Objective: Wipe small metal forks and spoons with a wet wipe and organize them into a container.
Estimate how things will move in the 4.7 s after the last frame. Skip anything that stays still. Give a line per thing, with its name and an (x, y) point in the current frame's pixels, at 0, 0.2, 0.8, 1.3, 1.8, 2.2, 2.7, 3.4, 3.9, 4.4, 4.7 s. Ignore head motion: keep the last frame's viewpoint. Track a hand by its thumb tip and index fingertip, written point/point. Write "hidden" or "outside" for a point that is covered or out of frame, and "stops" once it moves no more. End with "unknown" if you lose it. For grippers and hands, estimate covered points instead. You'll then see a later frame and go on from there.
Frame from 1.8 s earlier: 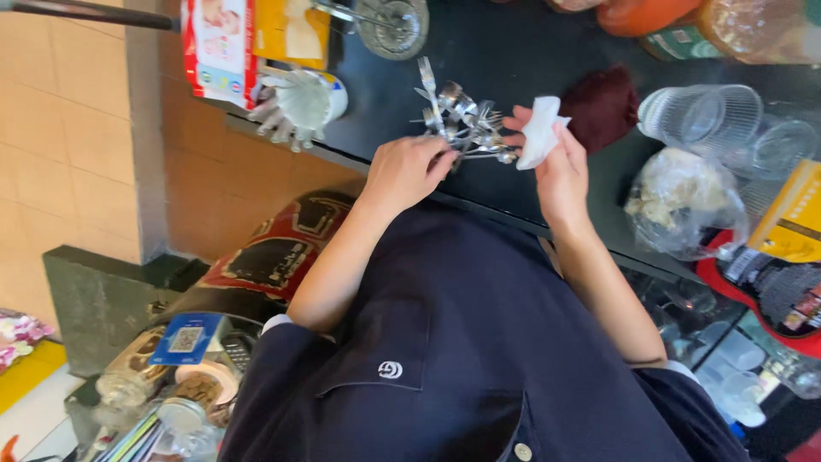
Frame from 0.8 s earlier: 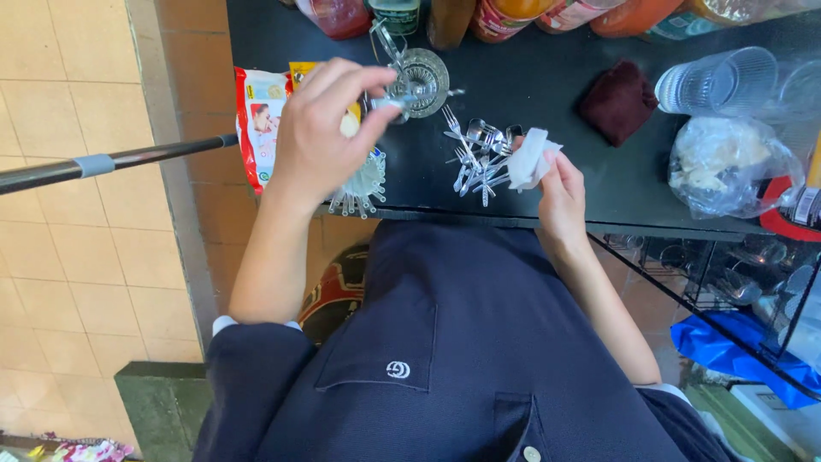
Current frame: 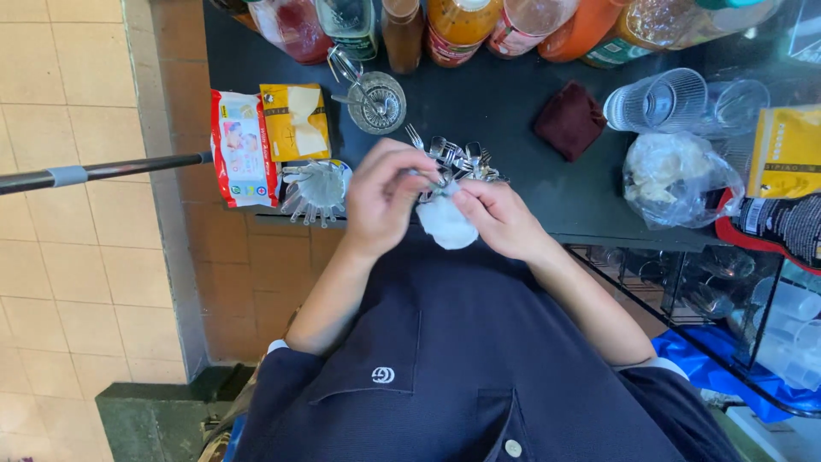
white wet wipe: (446, 221) (452, 230) (424, 226) (439, 231) (491, 177) (480, 178) (489, 185) (496, 190) (554, 165) (503, 175) (475, 173)
metal mixer beater: (430, 181) (415, 187) (401, 188) (412, 160) (426, 166) (462, 187) (465, 186) (485, 186) (480, 184) (483, 180) (463, 158)
left hand: (433, 177)/(430, 168) (391, 175)/(397, 162) (385, 175)/(394, 168) (418, 202)/(433, 182) (433, 190)/(445, 180) (459, 213)/(465, 204) (472, 221)/(479, 219) (484, 227)/(489, 223) (473, 213)/(485, 206) (479, 215)/(477, 198) (468, 196)/(470, 186)
right hand: (455, 197)/(450, 209) (457, 206)/(460, 222) (427, 203)/(424, 217) (447, 207)/(429, 195) (515, 167)/(496, 160) (487, 179)/(482, 173) (518, 192)/(497, 174) (508, 193)/(501, 194) (572, 175)/(572, 172) (509, 168)/(525, 154) (479, 175)/(487, 164)

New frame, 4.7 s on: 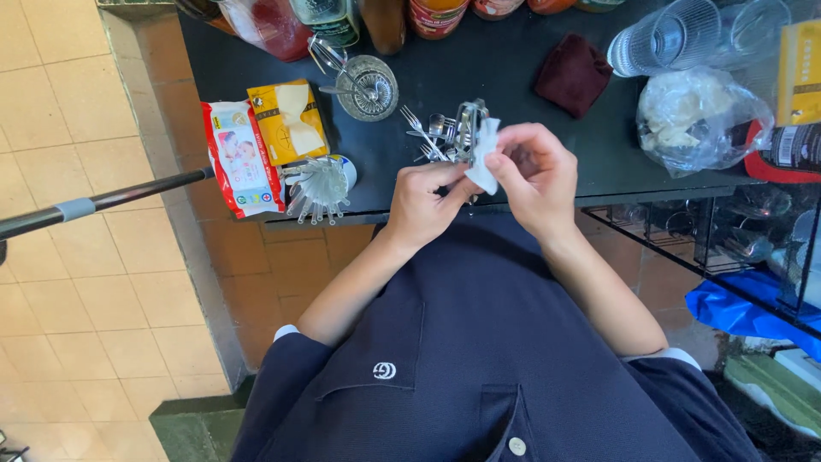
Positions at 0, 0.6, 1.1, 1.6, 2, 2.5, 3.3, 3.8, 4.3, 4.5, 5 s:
white wet wipe: (485, 155) (513, 133) (498, 148) (505, 125) (493, 138) (488, 128) (475, 128) (471, 119) (437, 141) (432, 143) (477, 102)
metal mixer beater: (471, 141) (495, 144) (488, 141) (480, 138) (475, 117) (471, 118) (458, 129) (423, 129) (415, 120) (417, 116) (450, 136)
left hand: (481, 181)/(482, 169) (499, 188)/(504, 166) (489, 186)/(493, 172) (480, 173)/(476, 160) (474, 153)/(467, 148) (471, 153)/(467, 152) (455, 162)/(455, 157) (416, 160)/(420, 157) (414, 153)/(409, 147) (413, 150)/(408, 144) (443, 170)/(434, 164)
right hand: (490, 157)/(497, 144) (522, 105)/(517, 111) (497, 149)/(495, 150) (507, 128)/(506, 126) (498, 132)/(494, 132) (500, 114)/(501, 121) (488, 111)/(484, 121) (484, 100)/(479, 113) (440, 133)/(447, 139) (433, 143)/(434, 146) (485, 82)/(485, 98)

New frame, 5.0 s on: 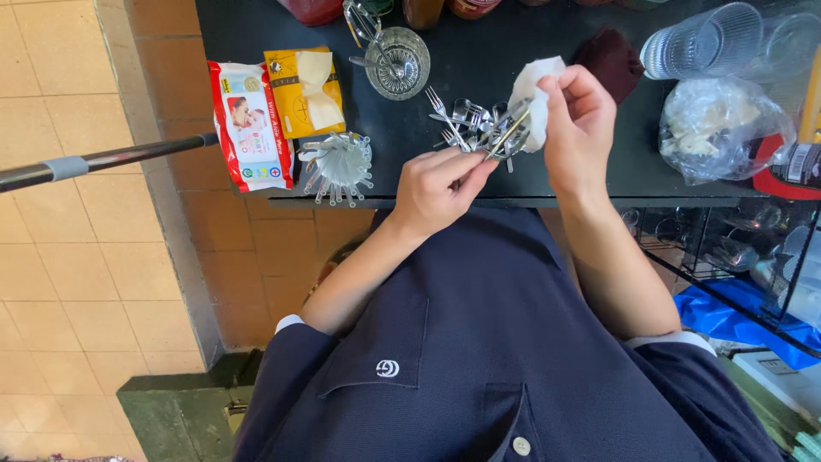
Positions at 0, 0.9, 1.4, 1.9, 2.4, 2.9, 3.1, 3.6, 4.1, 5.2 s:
white wet wipe: (534, 99) (534, 138) (512, 167) (505, 175) (550, 136) (509, 160) (503, 157) (517, 134) (520, 133) (563, 112)
metal mixer beater: (507, 132) (517, 133) (521, 128) (517, 133) (518, 145) (508, 127) (499, 129) (488, 145) (510, 118) (531, 132)
left hand: (494, 168)/(485, 161) (503, 164)/(495, 160) (504, 160)/(495, 156) (505, 169)/(492, 170) (508, 175)/(489, 180) (500, 163)/(480, 169) (497, 169)/(480, 173) (490, 179)/(456, 188) (482, 170)/(485, 153) (496, 175)/(505, 157)
right hand: (547, 79)/(543, 95) (548, 120)/(542, 135) (523, 150)/(524, 153) (514, 157)/(515, 156) (557, 118)/(562, 127) (518, 148)/(515, 156) (505, 150)/(502, 154) (518, 119)/(531, 124) (534, 121)/(525, 126) (588, 93)/(587, 108)

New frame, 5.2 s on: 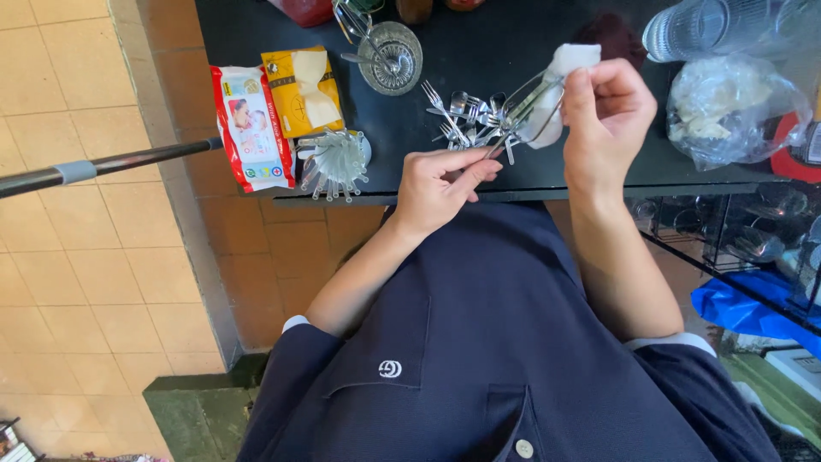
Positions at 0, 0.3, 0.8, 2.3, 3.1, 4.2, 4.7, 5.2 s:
white wet wipe: (552, 94) (546, 94) (553, 72) (535, 87) (557, 97) (556, 95) (529, 87) (494, 149)
metal mixer beater: (520, 115) (514, 109) (517, 113) (524, 92) (491, 112) (502, 114) hidden hidden
metal mixer beater: (357, 24) (357, 24) (357, 24) (357, 24) (357, 24) (371, 9) (482, 99) (484, 112)
left hand: (486, 162)/(494, 143) (486, 153)/(486, 139) (491, 160)/(491, 145) (510, 148)/(506, 155) (477, 141)/(466, 149) (432, 24)/outside (498, 132)/(484, 104) (485, 137)/(480, 137)
right hand: (575, 72)/(576, 88) (574, 78)/(570, 91) (571, 73)/(576, 71) (551, 87)/(543, 101) (580, 89)/(554, 86) (582, 87)/(560, 92) (548, 88)/(533, 64) (508, 129)/(490, 109)

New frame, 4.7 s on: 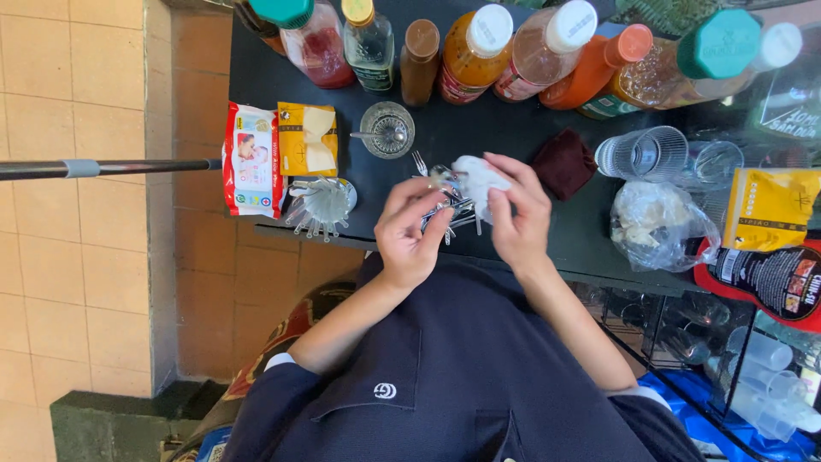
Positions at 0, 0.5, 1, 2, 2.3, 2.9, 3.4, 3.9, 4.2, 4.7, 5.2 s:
white wet wipe: (480, 184) (449, 226) (450, 250) (444, 262) (444, 256) (435, 262) (432, 257) (437, 248) (477, 214) (476, 199) (469, 200)
metal mixer beater: (445, 184) (446, 195) (443, 212) (392, 199) (412, 205) (408, 205) (406, 197) (423, 193) (391, 184) (449, 195) (455, 179)
left hand: (450, 214)/(441, 190) (440, 216)/(435, 215) (445, 240)/(442, 189) (376, 192)/(388, 177) (394, 197)/(411, 187) (395, 196)/(410, 184) (389, 189)/(405, 178) (428, 224)/(441, 199) (385, 207)/(407, 179) (455, 221)/(449, 189) (445, 202)/(451, 181)
right hand: (494, 188)/(485, 167) (462, 212)/(450, 193) (447, 255)/(444, 218) (444, 246)/(443, 259) (443, 238)/(439, 254) (435, 246)/(436, 261) (432, 242)/(434, 257) (439, 236)/(431, 248) (491, 197)/(467, 203) (470, 192)/(484, 181) (457, 200)/(458, 195)

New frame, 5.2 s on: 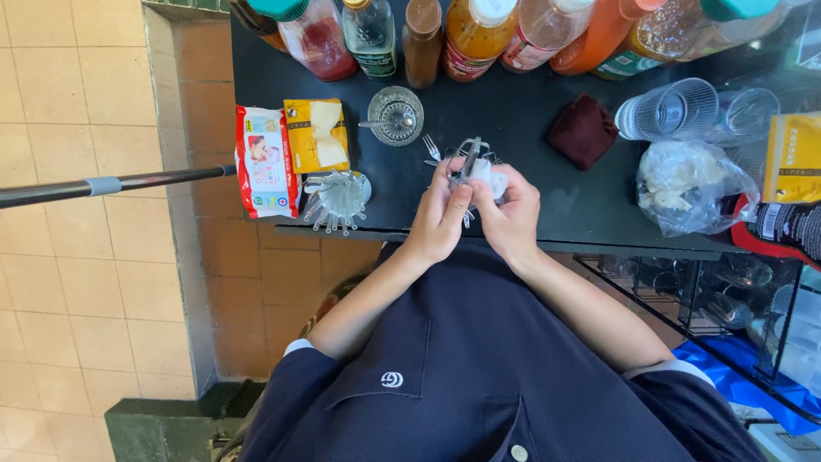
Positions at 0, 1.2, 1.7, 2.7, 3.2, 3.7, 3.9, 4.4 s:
white wet wipe: (488, 181) (554, 133) (526, 160) (541, 144) (517, 168) (549, 164) (538, 172) (554, 176)
metal mixer beater: (471, 160) (483, 144) (491, 150) (504, 166) (510, 160) (514, 181) (495, 179) (475, 175)
left hand: (464, 185)/(467, 163) (467, 187)/(474, 191) (473, 194)/(468, 192) (487, 201)/(481, 202) (484, 202)/(478, 201) (488, 215)/(482, 213) (477, 208)/(475, 210) (467, 201)/(455, 193)
right hand: (475, 182)/(476, 177) (564, 127)/(537, 129) (515, 155)/(511, 160) (538, 147)/(530, 150) (506, 183)/(495, 188) (547, 169)/(531, 177) (565, 165)/(541, 165) (572, 167)/(554, 169)

